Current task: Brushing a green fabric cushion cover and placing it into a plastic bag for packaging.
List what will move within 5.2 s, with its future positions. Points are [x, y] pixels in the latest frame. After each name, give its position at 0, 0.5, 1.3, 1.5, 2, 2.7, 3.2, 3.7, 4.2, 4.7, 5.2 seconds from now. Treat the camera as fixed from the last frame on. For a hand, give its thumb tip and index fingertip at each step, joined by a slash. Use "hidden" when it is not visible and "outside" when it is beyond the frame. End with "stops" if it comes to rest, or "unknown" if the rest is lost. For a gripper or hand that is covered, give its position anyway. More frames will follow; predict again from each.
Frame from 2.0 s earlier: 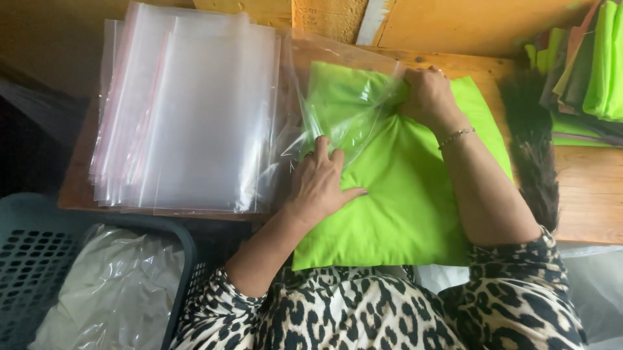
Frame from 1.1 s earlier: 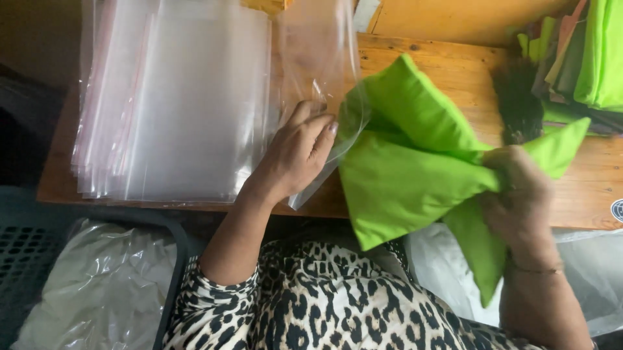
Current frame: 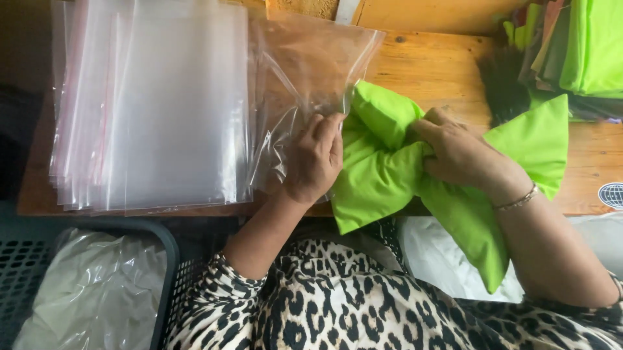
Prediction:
lime green cushion: [438, 173] [444, 172] [426, 149] [438, 150] [444, 143] [419, 173] [412, 184] [392, 194] [390, 192] [377, 193] [379, 189]
clear plastic zip bag: [311, 102] [315, 103] [321, 106] [336, 102] [371, 78] [352, 98] [345, 117] [340, 113] [340, 111] [331, 105] [324, 105]
left hand: [336, 126]/[345, 115] [359, 147]/[375, 134] [372, 164]/[381, 145] [378, 167]/[390, 152] [361, 174]/[372, 168] [414, 170]/[410, 153] [423, 145]/[423, 87] [416, 178]/[404, 122] [411, 164]/[387, 123] [423, 122]/[409, 87] [405, 122]/[395, 85]
right hand: [433, 161]/[408, 137] [417, 140]/[378, 135] [440, 117]/[401, 98] [468, 129]/[425, 106] [477, 123]/[461, 104] [415, 167]/[409, 145] [410, 185]/[396, 137] [413, 146]/[420, 129] [436, 149]/[460, 111] [409, 161]/[426, 164] [446, 234]/[474, 158]

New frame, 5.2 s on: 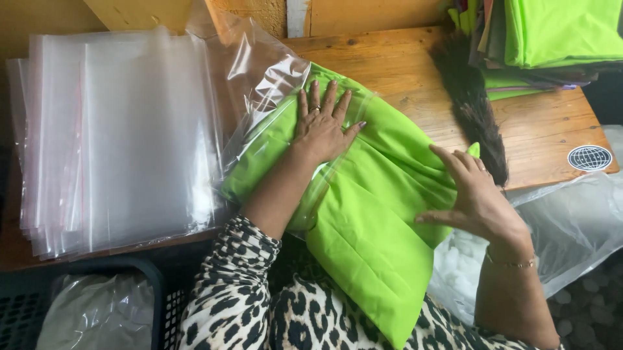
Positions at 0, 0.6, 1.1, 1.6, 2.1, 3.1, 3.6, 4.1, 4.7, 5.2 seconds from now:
lime green cushion: [350, 190] [345, 174] [380, 168] [368, 126] [380, 158] [370, 171] [353, 146] [346, 160] [324, 116] [304, 104]
clear plastic zip bag: [282, 117] [285, 120] [316, 134] [333, 111] [331, 129] [322, 127] [315, 121] [319, 126] [319, 121] [308, 108]
left hand: [362, 121]/[348, 87] [370, 110]/[352, 85] [420, 131]/[405, 98] [505, 79]/[495, 72] [442, 117]/[436, 115] [419, 140]/[407, 108] [438, 141]/[423, 109] [418, 137]/[403, 105] [433, 115]/[413, 88] [428, 131]/[407, 103]
right hand: [417, 224]/[431, 146] [414, 212]/[406, 191] [450, 188]/[449, 148] [476, 162]/[476, 166] [458, 169]/[460, 147] [392, 210]/[416, 146] [386, 168]/[399, 153] [405, 216]/[430, 163] [368, 164]/[393, 118] [339, 201]/[345, 182]

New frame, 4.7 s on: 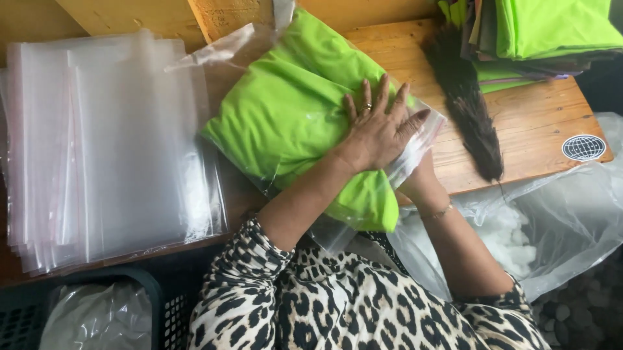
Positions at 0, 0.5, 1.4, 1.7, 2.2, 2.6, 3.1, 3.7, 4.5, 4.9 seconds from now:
lime green cushion: [316, 117] [296, 105] [281, 89] [326, 123] [314, 103] [299, 85] [307, 81] [313, 93] [325, 114] [336, 136]
clear plastic zip bag: [311, 122] [300, 109] [290, 100] [324, 123] [318, 112] [311, 100] [316, 98] [321, 105] [325, 130] [336, 148]
left hand: [428, 113]/[407, 85] [423, 130]/[401, 101] [383, 126]/[369, 81] [377, 119]/[351, 82] [376, 130]/[361, 88] [371, 127]/[361, 89] [371, 119]/[355, 82] [370, 137]/[353, 93] [348, 181]/[318, 118] [357, 113]/[336, 68]
right hand: [363, 164]/[387, 116] [335, 202]/[341, 182] [334, 222]/[335, 181] [348, 233]/[348, 186] [348, 185]/[347, 164] [331, 164]/[330, 136] [318, 164]/[318, 123] [395, 152]/[431, 108] [424, 182]/[432, 177] [376, 157]/[381, 112]

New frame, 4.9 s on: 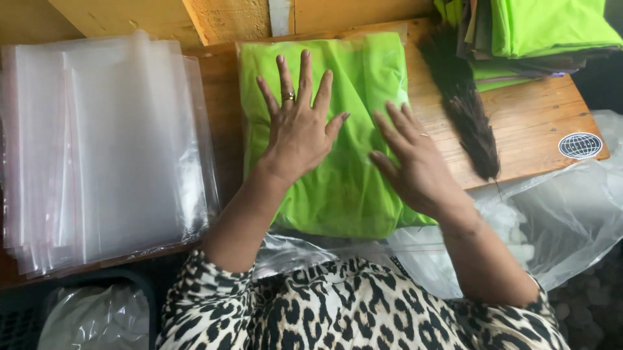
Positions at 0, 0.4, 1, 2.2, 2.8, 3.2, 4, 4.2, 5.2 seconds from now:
lime green cushion: [329, 136] [330, 116] [328, 116] [329, 146] [325, 145] [326, 145] [327, 145] [326, 145] [337, 144]
clear plastic zip bag: [329, 148] [330, 126] [328, 124] [329, 148] [325, 147] [326, 147] [327, 147] [326, 147] [337, 151]
left hand: [350, 113]/[328, 68] [338, 107]/[324, 75] [334, 105]/[322, 83] [324, 77]/[315, 56] [322, 80]/[312, 59] [322, 76]/[313, 57] [322, 83]/[314, 59] [321, 77]/[311, 54] [283, 96]/[226, 78]
right hand: [369, 157]/[374, 111] [339, 111]/[355, 79] [338, 111]/[353, 82] [327, 71]/[346, 52] [326, 72]/[343, 53] [326, 71]/[344, 52] [326, 77]/[342, 55] [324, 70]/[342, 47] [406, 144]/[406, 128]

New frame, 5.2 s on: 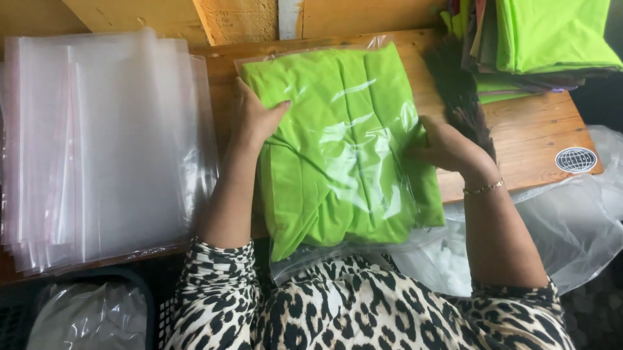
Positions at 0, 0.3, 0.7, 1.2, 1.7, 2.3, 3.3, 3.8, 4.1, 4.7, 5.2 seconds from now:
lime green cushion: [341, 151] [339, 111] [311, 149] [325, 137] [324, 136] [320, 145] [324, 140] [316, 139] [317, 137] [317, 142] [313, 143]
clear plastic zip bag: [341, 157] [344, 119] [319, 149] [335, 138] [334, 135] [330, 145] [334, 138] [327, 137] stops
left hand: [289, 101]/[232, 80] [272, 94]/[189, 69] [276, 228]/[246, 180] [321, 145]/[303, 115] [318, 152]/[299, 122] [319, 151]/[308, 108] [364, 97]/[344, 60] [379, 109]/[368, 68] [378, 106]/[368, 73] [379, 110]/[368, 73] [378, 111]/[365, 75]
right hand: [409, 154]/[409, 138] [434, 62]/[421, 30] [311, 101]/[317, 65] [328, 157]/[339, 124] [325, 161]/[334, 129] [423, 133]/[426, 126] [408, 131]/[408, 99] [374, 128]/[372, 108] [394, 92]/[399, 71] [380, 86]/[373, 64] [458, 130]/[423, 151]

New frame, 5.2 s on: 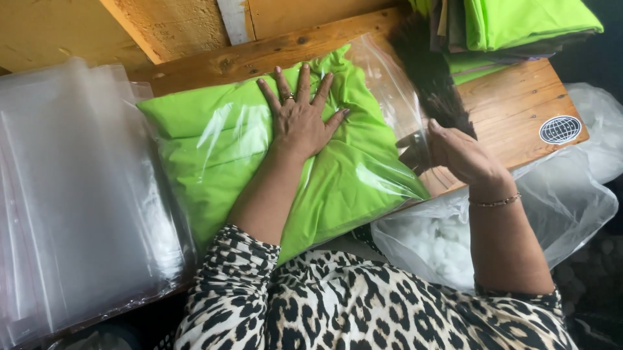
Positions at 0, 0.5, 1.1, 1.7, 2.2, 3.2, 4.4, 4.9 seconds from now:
left hand: [346, 110]/[328, 71] [347, 109]/[328, 71] [347, 108]/[330, 69] [347, 110]/[330, 74] [340, 96]/[321, 69] [356, 105]/[333, 69] [363, 100]/[353, 75] [313, 116]/[285, 72]
right hand: [434, 120]/[400, 145] [388, 197]/[408, 197] [406, 182]/[399, 191] [367, 157]/[389, 102] [341, 160]/[356, 121] [341, 159]/[359, 120] stops

